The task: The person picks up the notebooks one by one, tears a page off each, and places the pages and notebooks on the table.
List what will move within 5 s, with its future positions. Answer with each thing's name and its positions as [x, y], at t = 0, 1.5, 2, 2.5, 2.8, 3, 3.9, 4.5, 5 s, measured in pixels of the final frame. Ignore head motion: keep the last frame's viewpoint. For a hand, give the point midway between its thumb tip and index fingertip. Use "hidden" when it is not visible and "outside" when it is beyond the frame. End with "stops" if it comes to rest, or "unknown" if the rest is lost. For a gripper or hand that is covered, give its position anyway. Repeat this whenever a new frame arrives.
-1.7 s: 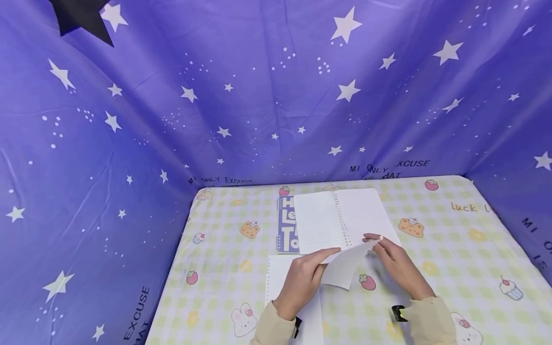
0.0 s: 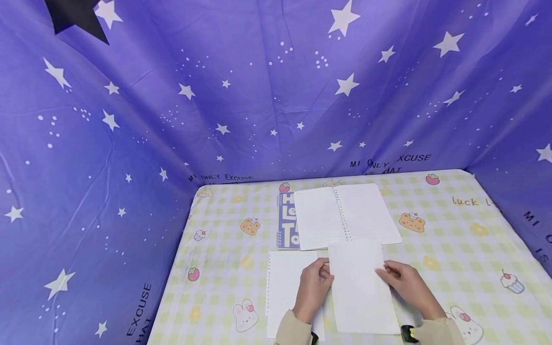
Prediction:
torn white notebook page: [361, 287] [365, 296] [360, 302] stops
left hand: [339, 270] [336, 264] [327, 248] [316, 236] [313, 235] [312, 234] [311, 237] [309, 236] [311, 232]
right hand: [389, 275] [395, 275] [381, 255] [360, 245] [351, 242] [345, 240] [336, 241] stops

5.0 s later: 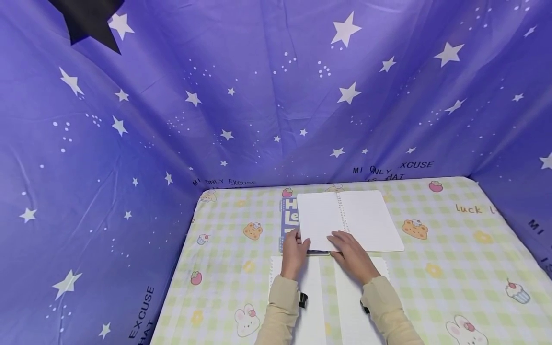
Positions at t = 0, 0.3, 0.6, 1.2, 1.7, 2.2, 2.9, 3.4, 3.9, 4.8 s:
pale lavender spiral notebook: [346, 220] [346, 220] [347, 219] [351, 218] [356, 218] [357, 217] [363, 213] [364, 212] [367, 215] [371, 219]
left hand: [313, 237] [313, 233] [318, 229] [332, 223] [348, 222] [360, 226] [369, 234] [376, 239] [378, 241] [374, 244]
right hand: [338, 246] [336, 244] [334, 241] [339, 236] [348, 232] [363, 229] [379, 224] [389, 226] [399, 231] [406, 238]

